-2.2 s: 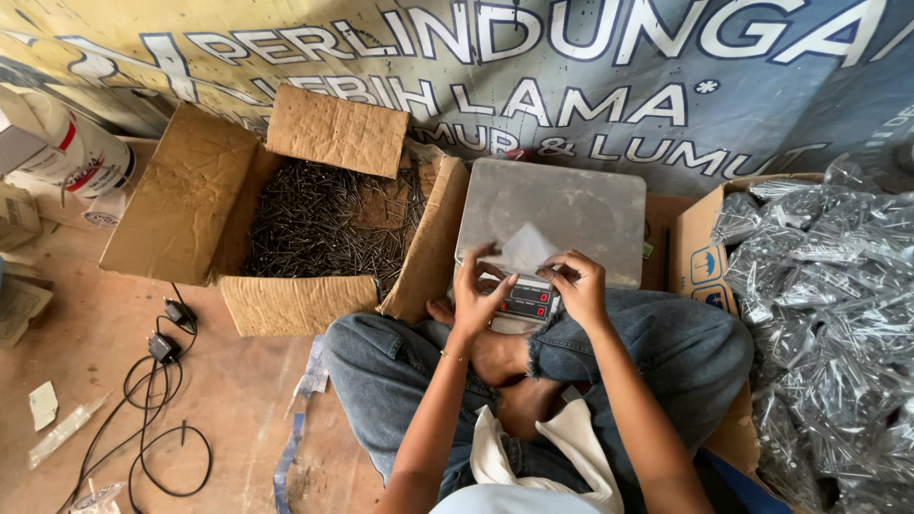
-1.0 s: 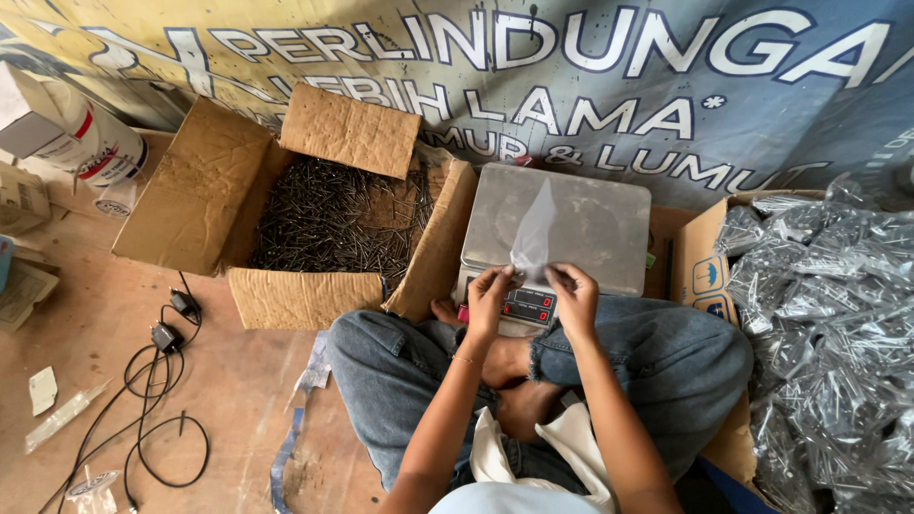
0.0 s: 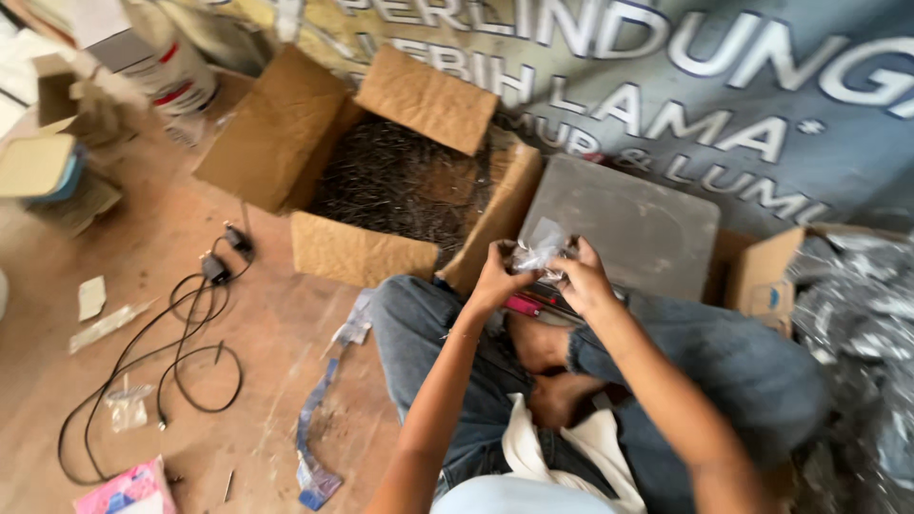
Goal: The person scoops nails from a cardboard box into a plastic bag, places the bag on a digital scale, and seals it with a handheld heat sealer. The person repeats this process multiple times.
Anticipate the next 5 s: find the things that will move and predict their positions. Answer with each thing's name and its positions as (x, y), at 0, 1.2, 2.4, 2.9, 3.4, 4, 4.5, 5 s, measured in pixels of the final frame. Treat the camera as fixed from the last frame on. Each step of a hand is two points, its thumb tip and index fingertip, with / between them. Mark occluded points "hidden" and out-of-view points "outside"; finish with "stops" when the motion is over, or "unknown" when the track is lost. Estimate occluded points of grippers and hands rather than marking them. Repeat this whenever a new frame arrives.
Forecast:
small clear plastic bag: (538, 250) (394, 180) (396, 197) (400, 199) (395, 199) (382, 192) (391, 195) (400, 204)
handful of nails: hidden hidden (429, 196) (399, 186) hidden hidden hidden hidden
left hand: (548, 274)/(520, 245) (384, 188)/(388, 167) (397, 202)/(398, 175) (407, 208)/(401, 185) (404, 208)/(398, 183) (382, 196)/(382, 174) (392, 200)/(391, 174) (410, 217)/(408, 194)
right hand: (542, 265)/(563, 241) (403, 176)/(398, 155) (431, 211)/(428, 197) (405, 195)/(399, 186) (408, 191)/(396, 187) (407, 246)/(417, 221) (434, 245)/(426, 226) (412, 197)/(401, 183)

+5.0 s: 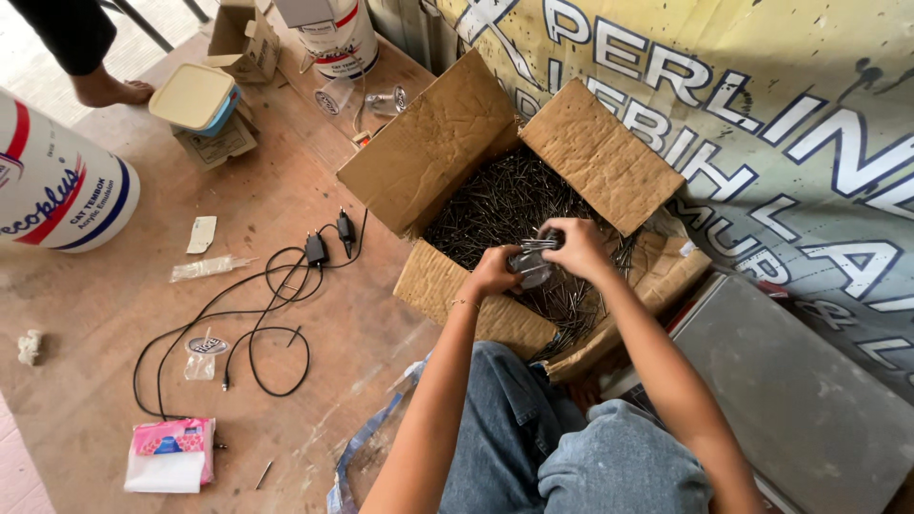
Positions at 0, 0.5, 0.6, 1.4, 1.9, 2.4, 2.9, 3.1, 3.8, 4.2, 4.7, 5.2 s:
small clear plastic bag: (530, 267) (517, 260) (517, 259) (522, 258) (522, 259) (518, 281) (522, 285) (524, 285) (527, 289) (529, 281) (527, 274) (528, 273)
handful of nails: hidden hidden hidden hidden hidden hidden hidden hidden (504, 241) (548, 253) (531, 263) hidden
left hand: (536, 287)/(542, 258) (524, 270)/(528, 241) (526, 272)/(530, 241) (521, 269)/(534, 240) (526, 271)/(534, 241) (525, 292)/(532, 269) (527, 292)/(535, 274) (526, 291)/(538, 273) (529, 295)/(528, 282) (530, 292)/(538, 269) (533, 287)/(539, 262) (530, 281)/(531, 261)
right hand: (544, 264)/(538, 243) (531, 269)/(522, 249) (538, 259)/(525, 242) (538, 250)/(537, 231) (534, 275)/(535, 261) (486, 255)/(462, 218) (492, 261)/(468, 223) (496, 257)/(473, 227) (498, 256)/(492, 229) (545, 259)/(543, 250) (535, 273)/(528, 268) (529, 258)/(525, 241)

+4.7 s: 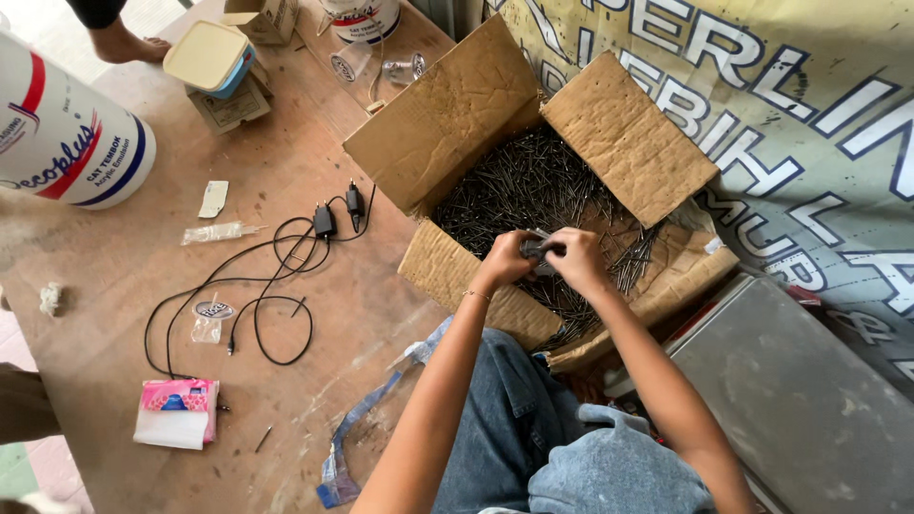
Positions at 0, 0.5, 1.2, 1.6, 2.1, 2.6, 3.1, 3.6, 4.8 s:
small clear plastic bag: (538, 257) (540, 256) (530, 270) (533, 271) (535, 274) (546, 264) (551, 266) (551, 263) (552, 275)
handful of nails: hidden hidden hidden hidden hidden (572, 235) (557, 251) hidden hidden
left hand: (544, 271)/(553, 245) (542, 265)/(544, 244) (538, 279)/(541, 267) (538, 281)/(540, 269) (538, 281)/(543, 266) (545, 270)/(553, 248) (553, 275)/(563, 245) (549, 275)/(562, 248) (555, 280)/(561, 261)
right hand: (548, 257)/(540, 251) (542, 240)/(539, 222) (490, 239)/(496, 188) (492, 236)/(494, 193) (506, 237)/(494, 204) (566, 246)/(563, 233) (560, 262)/(553, 253) (563, 256)/(562, 246) (574, 308)/(565, 292)

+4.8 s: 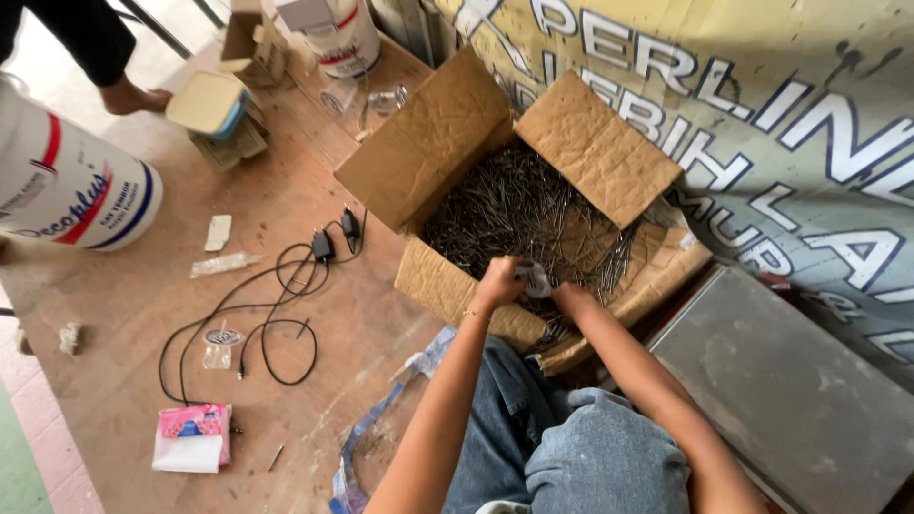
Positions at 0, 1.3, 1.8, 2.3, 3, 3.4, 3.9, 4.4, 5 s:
handful of nails: hidden hidden hidden hidden hidden hidden (582, 274) (550, 248) (539, 256)
right hand: (563, 309)/(554, 295) (528, 280)/(520, 268) (567, 340)/(548, 323) (550, 337)/(522, 315) (565, 326)/(552, 300) (557, 313)/(550, 310) (586, 295)/(580, 282) (547, 260)/(542, 249) (551, 279)/(535, 248)

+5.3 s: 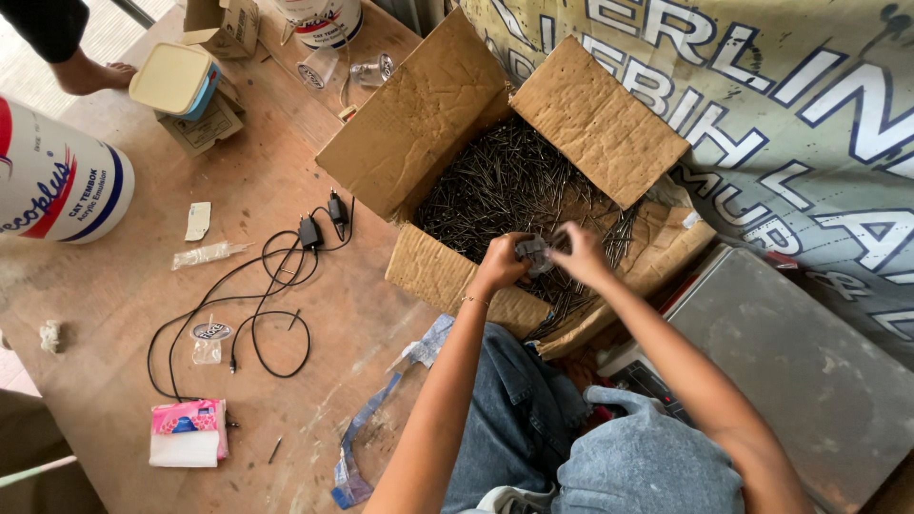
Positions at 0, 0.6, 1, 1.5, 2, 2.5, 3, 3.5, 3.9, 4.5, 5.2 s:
small clear plastic bag: (536, 256) (539, 262) (533, 263) (539, 261) (549, 265) stops
handful of nails: hidden hidden hidden hidden (541, 207) (572, 253) (556, 252) hidden hidden hidden hidden
left hand: (534, 266)/(544, 240) (536, 268)/(541, 247) (533, 271)/(542, 249) (536, 272)/(545, 249) (541, 270)/(558, 248) (549, 274)/(561, 248) (550, 275)/(560, 243) (549, 274)/(560, 243) (547, 273)/(561, 239) (557, 263)/(564, 250) (556, 271)/(569, 246)
right hand: (545, 256)/(550, 241) (507, 223)/(506, 199) (497, 234)/(472, 193) (504, 225)/(485, 207) (533, 219)/(530, 209) (567, 270)/(563, 260) (554, 268)/(550, 259) (551, 270)/(552, 263) (575, 278)/(595, 239) (550, 268)/(576, 249) (561, 279)/(556, 266)

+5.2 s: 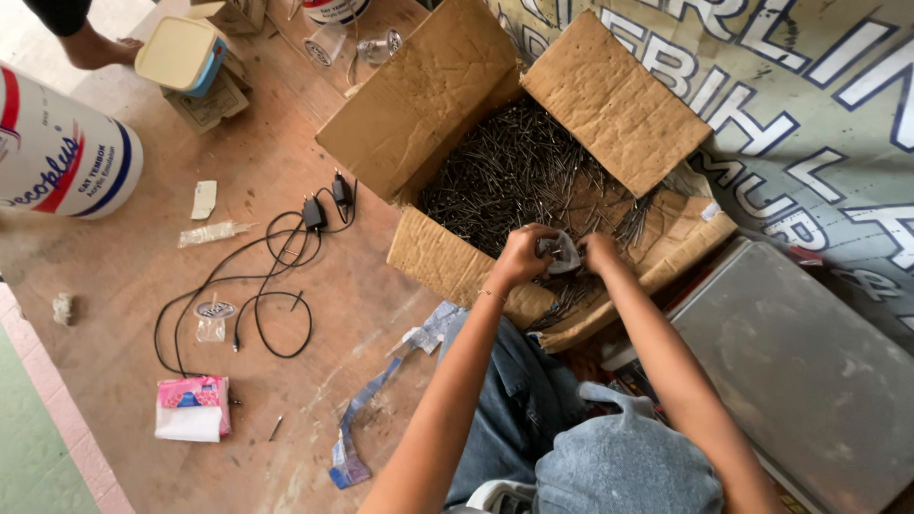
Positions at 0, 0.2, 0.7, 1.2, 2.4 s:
small clear plastic bag: (560, 253) (561, 252) (554, 252) (549, 250) (540, 252)
handful of nails: hidden (584, 238) (566, 233) (554, 237) hidden
left hand: (564, 258)/(579, 232) (565, 259)/(580, 231) (557, 257)/(566, 229) (559, 256)/(558, 228) (554, 267)/(546, 258)
right hand: (571, 266)/(566, 253) (574, 251)/(570, 238) (560, 241)/(554, 227) (559, 258)/(553, 236) (502, 216)/(478, 177)

